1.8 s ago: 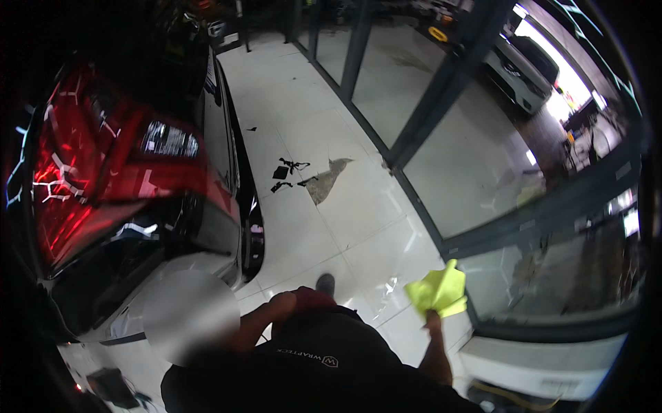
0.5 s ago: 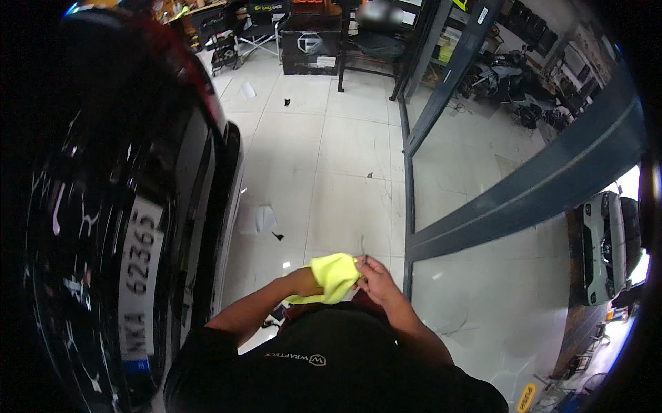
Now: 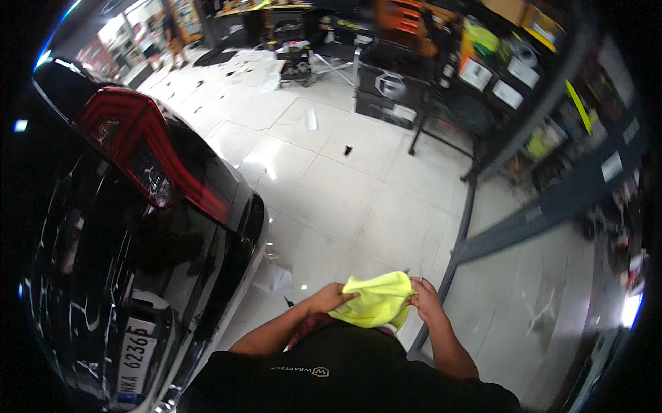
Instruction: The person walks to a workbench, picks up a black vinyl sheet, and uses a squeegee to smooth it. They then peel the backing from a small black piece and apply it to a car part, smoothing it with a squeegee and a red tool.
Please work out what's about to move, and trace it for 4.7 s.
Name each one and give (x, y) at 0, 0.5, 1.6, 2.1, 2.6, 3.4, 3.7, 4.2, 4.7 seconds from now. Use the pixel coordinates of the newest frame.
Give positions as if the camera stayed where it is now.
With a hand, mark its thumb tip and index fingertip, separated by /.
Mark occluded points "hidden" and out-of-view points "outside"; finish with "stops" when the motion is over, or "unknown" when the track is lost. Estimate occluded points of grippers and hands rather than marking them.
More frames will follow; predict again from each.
neon yellow microfiber cloth: (374, 299) (319, 148) (257, 34) (235, 41) (221, 37) (224, 15) (228, 13) stops
slim utility knife: (422, 283) hidden (265, 23) (233, 33) (237, 20) (241, 6) (254, 5) (257, 8) (262, 14)
left hand: (356, 297)/(352, 299) (327, 120)/(330, 133) (238, 62)/(236, 67) (233, 43)/(234, 46) (217, 34)/(219, 36) (223, 13)/(223, 14) (227, 12)/(226, 12) (245, 12)/(246, 11) outside
right hand: (412, 282)/(407, 280) (327, 128)/(326, 130) (260, 27)/(260, 28) (230, 34)/(229, 36) (222, 35)/(222, 37) (239, 7)/(240, 8) (251, 6)/(252, 7) (255, 9)/(256, 10) (261, 13)/(263, 15)

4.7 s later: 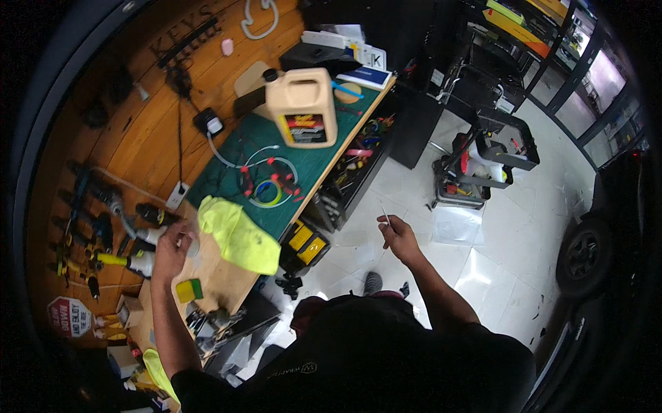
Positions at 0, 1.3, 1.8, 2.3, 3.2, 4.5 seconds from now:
slim utility knife: (387, 218) hidden hidden hidden (181, 265) (247, 137)
long glossy black vinyl sheet: (316, 57) (321, 45) (386, 183) (308, 318) (223, 314) (245, 267)
left hand: (188, 237)/(184, 225) (408, 156)/(395, 157) (412, 229)/(392, 222) (328, 351)/(324, 352) (227, 344)/(229, 343) (242, 350)/(242, 348)
right hand: (380, 225)/(377, 222) (358, 43)/(355, 39) (419, 162)/(388, 160) (280, 282)/(270, 280) (192, 279)/(194, 275) (251, 155)/(251, 154)

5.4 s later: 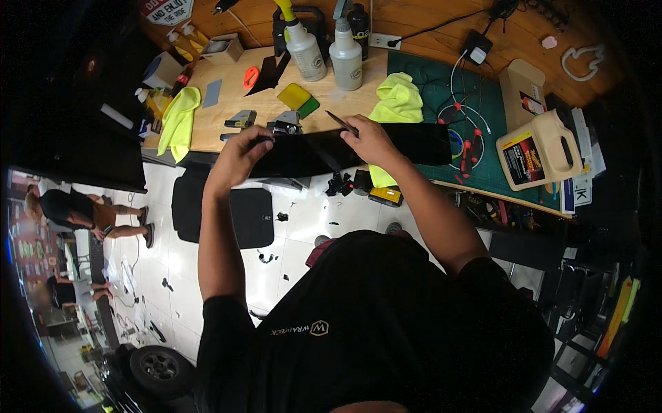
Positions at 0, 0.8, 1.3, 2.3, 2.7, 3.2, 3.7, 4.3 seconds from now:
slim utility knife: (342, 124) (399, 115) (367, 143) (369, 143) (379, 150) (402, 147) (392, 204) (371, 284)
long glossy black vinyl sheet: (346, 149) (375, 132) (379, 122) (385, 117) (374, 105) (374, 97) stops
small black vinyl piece: hidden hidden hidden hidden (354, 175) (356, 186) (366, 231) (353, 310)
left hand: (271, 146)/(272, 140) (359, 136)/(354, 137) (354, 145)/(349, 144) (357, 145)/(353, 146) (351, 130)/(345, 131) (352, 160)/(352, 161) (359, 203)/(361, 207) (360, 287)/(363, 287)
right hand: (344, 133)/(344, 121) (403, 135)/(404, 118) (377, 152)/(378, 147) (386, 157)/(381, 148) (395, 164)/(391, 161) (411, 156)/(401, 147) (389, 205)/(377, 190) (390, 302)/(385, 286)

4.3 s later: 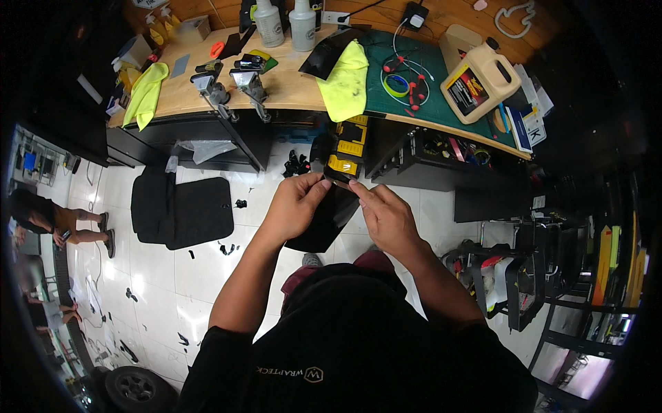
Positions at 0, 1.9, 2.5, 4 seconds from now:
slim utility knife: (341, 183) (307, 159) (282, 101) (221, 112)
small black vinyl piece: (326, 219) (301, 227) (294, 133) (215, 137)
left hand: (331, 184)/(333, 190) (297, 196)/(303, 196) (269, 108)/(277, 111) (214, 145)/(213, 140)
right hand: (366, 206)/(357, 181) (307, 165)/(312, 166) (283, 109)/(286, 106) (215, 134)/(216, 138)

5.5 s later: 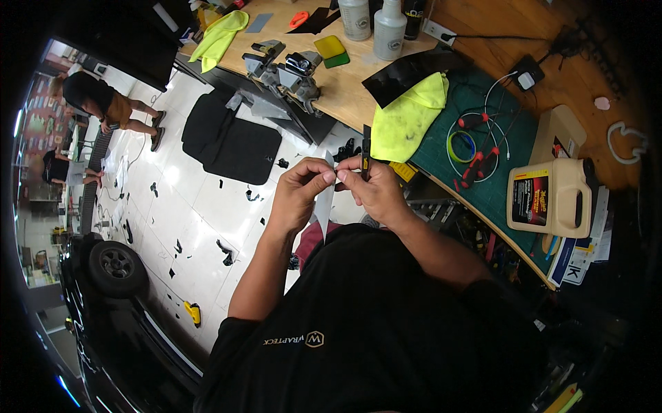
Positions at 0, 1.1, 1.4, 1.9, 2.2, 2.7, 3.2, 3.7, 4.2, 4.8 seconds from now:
slim utility knife: (366, 153) (357, 146) (357, 150) (356, 157) (354, 155) (400, 132) (459, 81) (453, 103) (455, 120) (455, 120)
small black vinyl piece: (325, 201) (330, 196) (330, 198) (330, 203) (329, 201) (273, 158) (236, 195) (289, 162) (297, 156) (303, 78)
clear protective film: hidden hidden hidden hidden hidden (374, 162) (437, 109) hidden hidden hidden
left hand: (331, 176)/(330, 175) (332, 171)/(331, 170) (330, 170)/(330, 169) (331, 175)/(329, 173) (332, 181)/(333, 177) (230, 169)/(233, 167) (215, 197)/(218, 199) (254, 157)/(253, 158) (277, 115)/(278, 116) (274, 88)/(278, 79)
right hand: (340, 174)/(338, 174) (340, 167)/(340, 168) (340, 170)/(341, 169) (339, 176)/(340, 176) (341, 174)/(344, 175) (388, 145)/(384, 147) (462, 89)/(465, 96) (456, 107)/(457, 95) (327, 144)/(317, 129) (327, 85)/(328, 81)

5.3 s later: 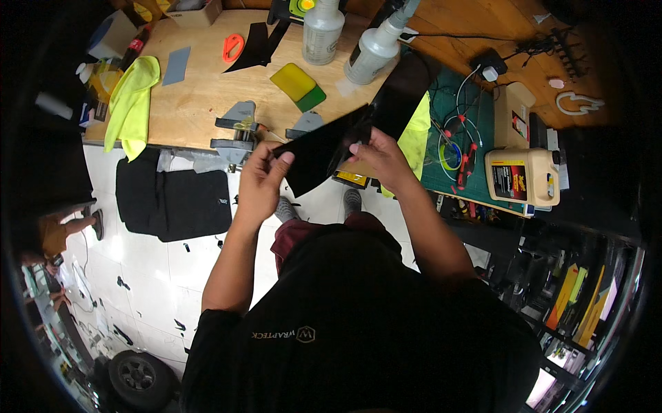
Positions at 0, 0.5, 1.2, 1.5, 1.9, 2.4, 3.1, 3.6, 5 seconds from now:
small black vinyl piece: (323, 151) (338, 166) (312, 229) (301, 267) (282, 284) (333, 269) (382, 243) (371, 260) (323, 291)
left hand: (291, 154)/(290, 151) (318, 193)/(310, 187) (296, 234)/(283, 224) (294, 270)/(290, 259) (276, 292)/(282, 285) (330, 280)/(331, 270) (379, 254)/(376, 247) (371, 267)/(371, 264) (273, 251)/(273, 228)
right hand: (351, 147)/(348, 138) (352, 149)/(340, 140) (333, 224)/(324, 217) (314, 281)/(304, 269) (302, 293)/(291, 292) (352, 272)/(339, 275) (397, 247)/(389, 248) (377, 255)/(372, 253) (321, 286)/(320, 275)

